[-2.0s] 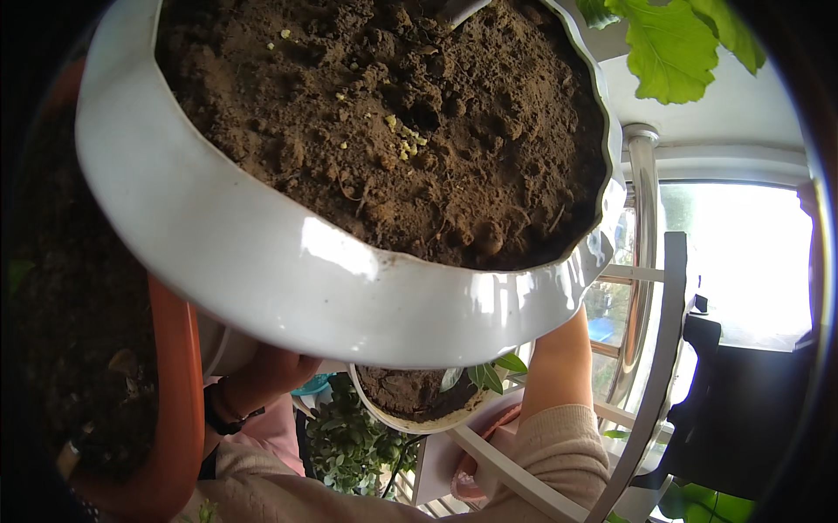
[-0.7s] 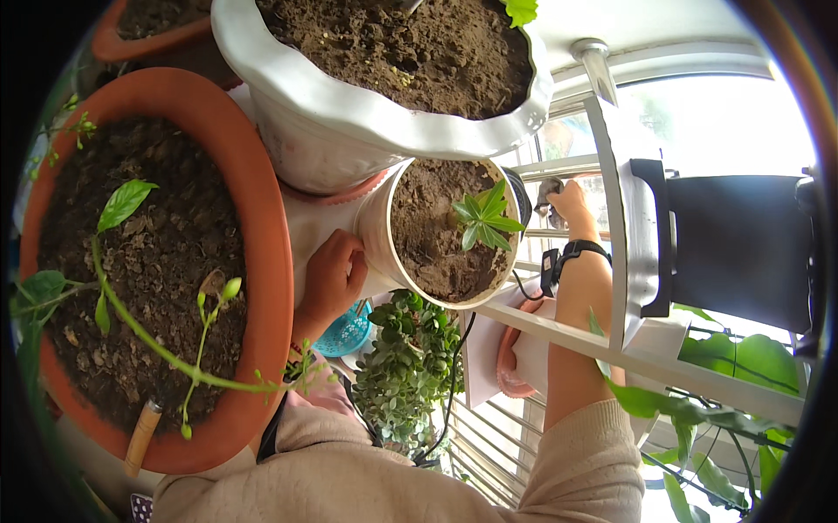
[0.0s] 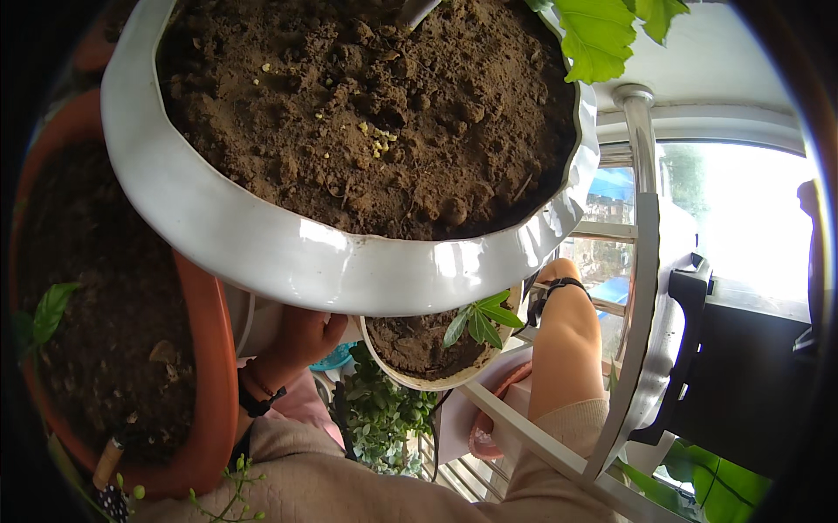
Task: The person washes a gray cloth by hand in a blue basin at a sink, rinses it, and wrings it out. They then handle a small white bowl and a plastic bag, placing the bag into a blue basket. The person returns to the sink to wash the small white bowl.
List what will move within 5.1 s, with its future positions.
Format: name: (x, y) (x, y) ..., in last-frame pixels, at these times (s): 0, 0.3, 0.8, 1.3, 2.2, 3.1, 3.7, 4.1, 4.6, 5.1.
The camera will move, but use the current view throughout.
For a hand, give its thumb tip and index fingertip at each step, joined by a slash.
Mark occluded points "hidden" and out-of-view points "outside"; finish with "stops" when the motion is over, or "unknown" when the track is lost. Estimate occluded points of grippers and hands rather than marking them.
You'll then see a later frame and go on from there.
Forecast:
gray cloth: hidden hidden hidden hidden (587, 252) (421, 498) (447, 491) (450, 486) (461, 464) (512, 390)
left hand: (340, 308)/(345, 291) (339, 306)/(344, 288) (330, 315)/(344, 296) (343, 302)/(345, 297) (346, 287)/(342, 288) (331, 296)/(332, 292) (458, 474)/(459, 474) (461, 476)/(462, 475) (461, 472)/(485, 455) (424, 430)/(435, 433)
right hand: (540, 283)/(547, 281) (544, 215)/(552, 211) (544, 216)/(547, 205) (541, 284)/(549, 281) (603, 243)/(589, 243) (420, 508)/(428, 490) (437, 504)/(444, 493) (448, 492)/(455, 478) (466, 468)/(473, 452) (506, 396)/(517, 389)

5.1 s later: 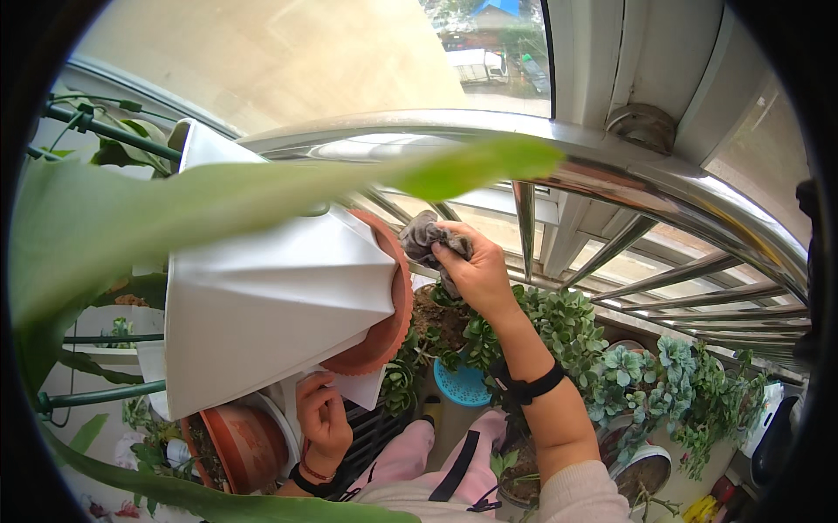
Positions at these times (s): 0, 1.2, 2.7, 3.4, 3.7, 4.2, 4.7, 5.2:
left hand: (334, 396)/(335, 391) (326, 389)/(326, 387) (337, 388)/(342, 387) (334, 387)/(341, 386) (335, 386)/(342, 384) (335, 382)/(342, 382) (337, 380)/(343, 379) (339, 380)/(344, 375)
right hand: (439, 250)/(438, 228) (381, 170)/(384, 174) (376, 168)/(380, 173) (375, 167)/(379, 170) (378, 170)/(384, 174) (400, 187)/(400, 192) (416, 201)/(418, 195) (438, 209)/(439, 211)

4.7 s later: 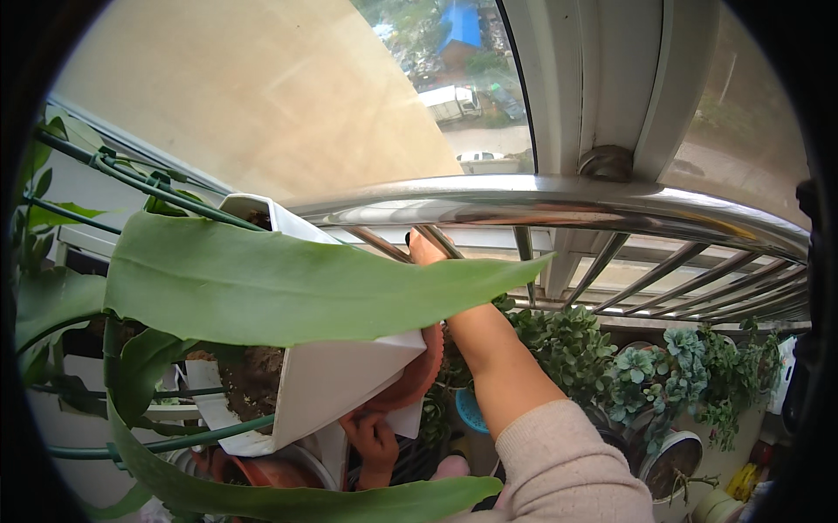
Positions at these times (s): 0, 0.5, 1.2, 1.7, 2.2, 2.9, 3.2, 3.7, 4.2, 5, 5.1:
gray cloth: hidden hidden hidden (471, 273) hidden hidden hidden hidden hidden (545, 244) (527, 250)
right hand: (422, 247)/(423, 242) (443, 253)/(443, 254) (435, 279)/(433, 279) (464, 239)/(477, 219) (456, 230)/(446, 223) (471, 245)/(467, 244) (486, 261)/(484, 261) (434, 232)/(429, 228) (489, 249)/(485, 232) (525, 252)/(522, 249) (508, 255)/(506, 251)

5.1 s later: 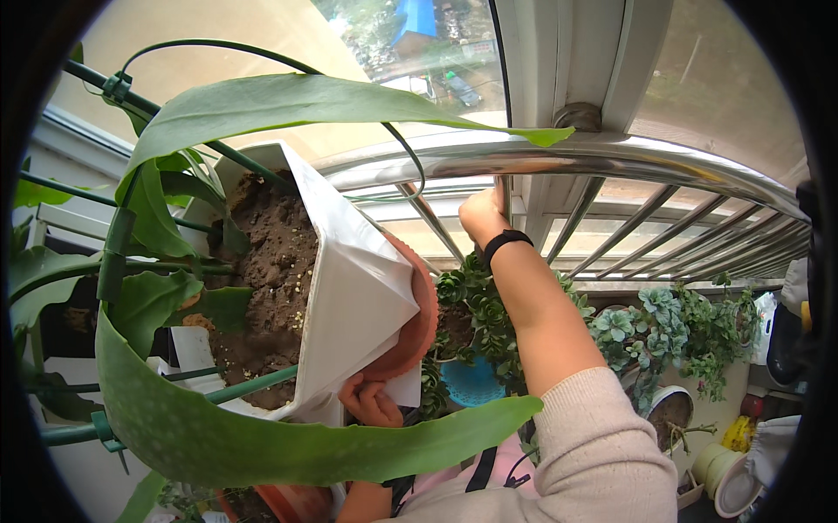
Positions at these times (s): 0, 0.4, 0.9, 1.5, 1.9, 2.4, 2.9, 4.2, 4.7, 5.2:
gray cloth: (500, 220) (427, 251) (428, 252) (430, 253) (431, 254) (519, 299) outside hidden hidden hidden
left hand: (377, 391)/(377, 384) (378, 393)/(378, 385) (380, 395)/(379, 389) (382, 395)/(382, 388) (378, 394)/(378, 385) (365, 385)/(368, 378) (396, 467)/(405, 460) unknown
right hand: (482, 227)/(479, 224) (437, 248)/(435, 249) (397, 234)/(390, 222) (403, 250)/(400, 246) (441, 258)/(436, 249) (543, 284)/(538, 262) outside unknown

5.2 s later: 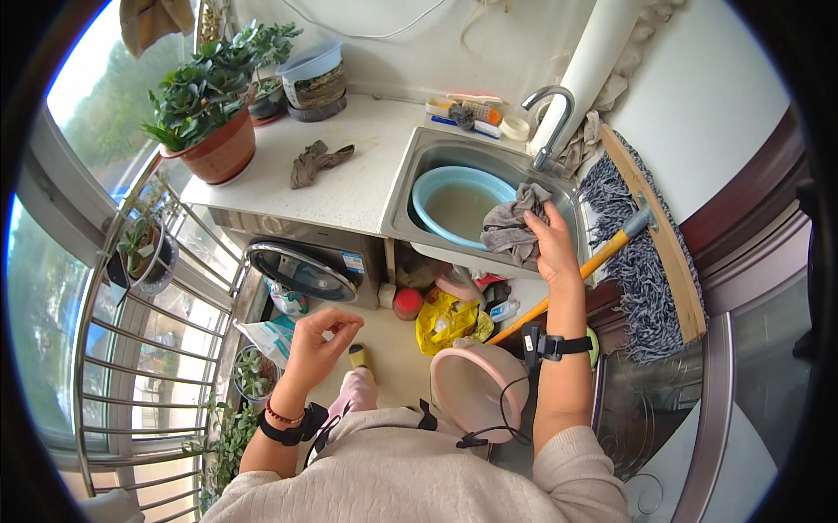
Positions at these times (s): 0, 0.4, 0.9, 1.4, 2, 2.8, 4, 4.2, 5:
gray cloth: (513, 225) (468, 206) (454, 227) (463, 210) (474, 212) (453, 210) (484, 193) (486, 194) (451, 211)
left hand: (356, 327)/(359, 322) (393, 232)/(398, 228) (429, 197)/(438, 186) (455, 193)/(461, 203) (462, 198)/(474, 205) (457, 190)/(455, 201) (479, 193)/(492, 197) (483, 196)/(495, 201) (460, 182)/(463, 193)
right hand: (525, 213)/(524, 195) (471, 200)/(465, 185) (461, 237)/(456, 217) (468, 228)/(463, 212) (468, 184)/(469, 192) (466, 229)/(465, 231) (477, 185)/(484, 188) (482, 184)/(489, 193) (466, 235)/(460, 230)

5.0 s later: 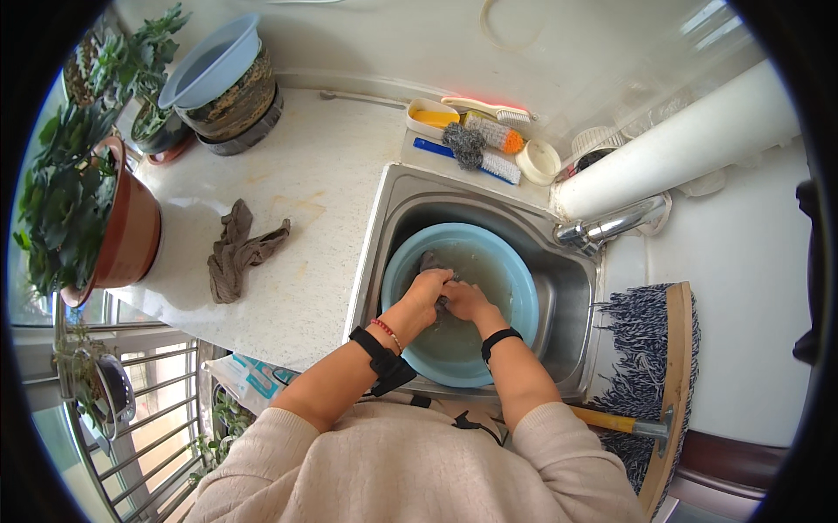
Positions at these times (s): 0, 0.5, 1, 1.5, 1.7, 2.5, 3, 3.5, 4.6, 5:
gray cloth: (435, 281) (451, 289) (504, 296) (482, 315) (487, 310) (499, 300) (493, 297) (487, 293) (503, 294) (485, 310)
left hand: (451, 265)/(453, 267) (445, 270)/(445, 271) (481, 270)/(495, 275) (483, 270)/(496, 278) (482, 276)/(493, 283) (495, 273)/(484, 268) (464, 292)/(460, 277) (459, 274)/(458, 264) (474, 286)/(487, 289) (496, 279)/(503, 297)
right hand: (451, 300)/(444, 290) (458, 292)/(467, 273) (515, 301)/(516, 261) (479, 280)/(482, 271) (498, 269)/(498, 268) (526, 302)/(529, 284) (438, 294)/(437, 276) (517, 289)/(511, 280) (537, 292)/(537, 277) (511, 285)/(491, 277)

